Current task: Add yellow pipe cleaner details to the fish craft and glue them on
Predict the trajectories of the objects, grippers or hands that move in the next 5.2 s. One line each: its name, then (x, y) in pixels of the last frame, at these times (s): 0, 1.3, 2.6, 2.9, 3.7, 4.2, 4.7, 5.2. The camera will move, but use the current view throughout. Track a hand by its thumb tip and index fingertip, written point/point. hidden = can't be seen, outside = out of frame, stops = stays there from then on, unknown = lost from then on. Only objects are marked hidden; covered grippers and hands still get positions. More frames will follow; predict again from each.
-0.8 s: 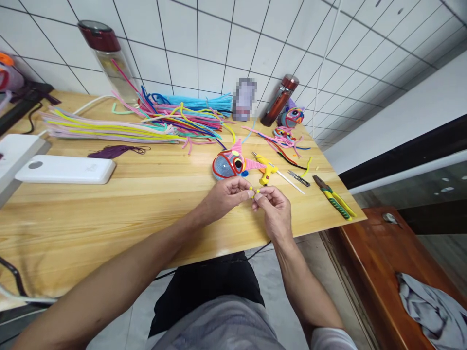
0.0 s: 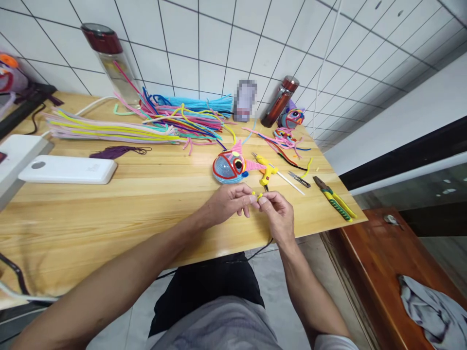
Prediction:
yellow hot glue gun: (267, 169) (313, 179) (269, 177) (269, 177) (270, 176) (269, 177) stops
short yellow pipe cleaner piece: (257, 194) (230, 171) stops
left hand: (261, 197)/(253, 202) (229, 166)/(228, 173) stops
right hand: (261, 195)/(260, 200) (306, 190)/(296, 186) (263, 188)/(261, 187) (263, 188)/(260, 186) (263, 187)/(261, 186) (264, 189)/(261, 187) (263, 192)/(260, 191) (263, 192)/(260, 192)

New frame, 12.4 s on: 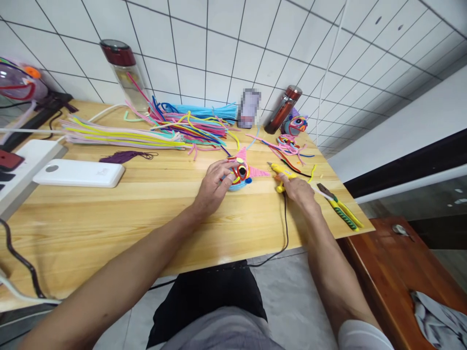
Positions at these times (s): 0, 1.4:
short yellow pipe cleaner piece: (238, 179) (249, 176)
left hand: (234, 175)/(234, 182) (236, 178)/(239, 169)

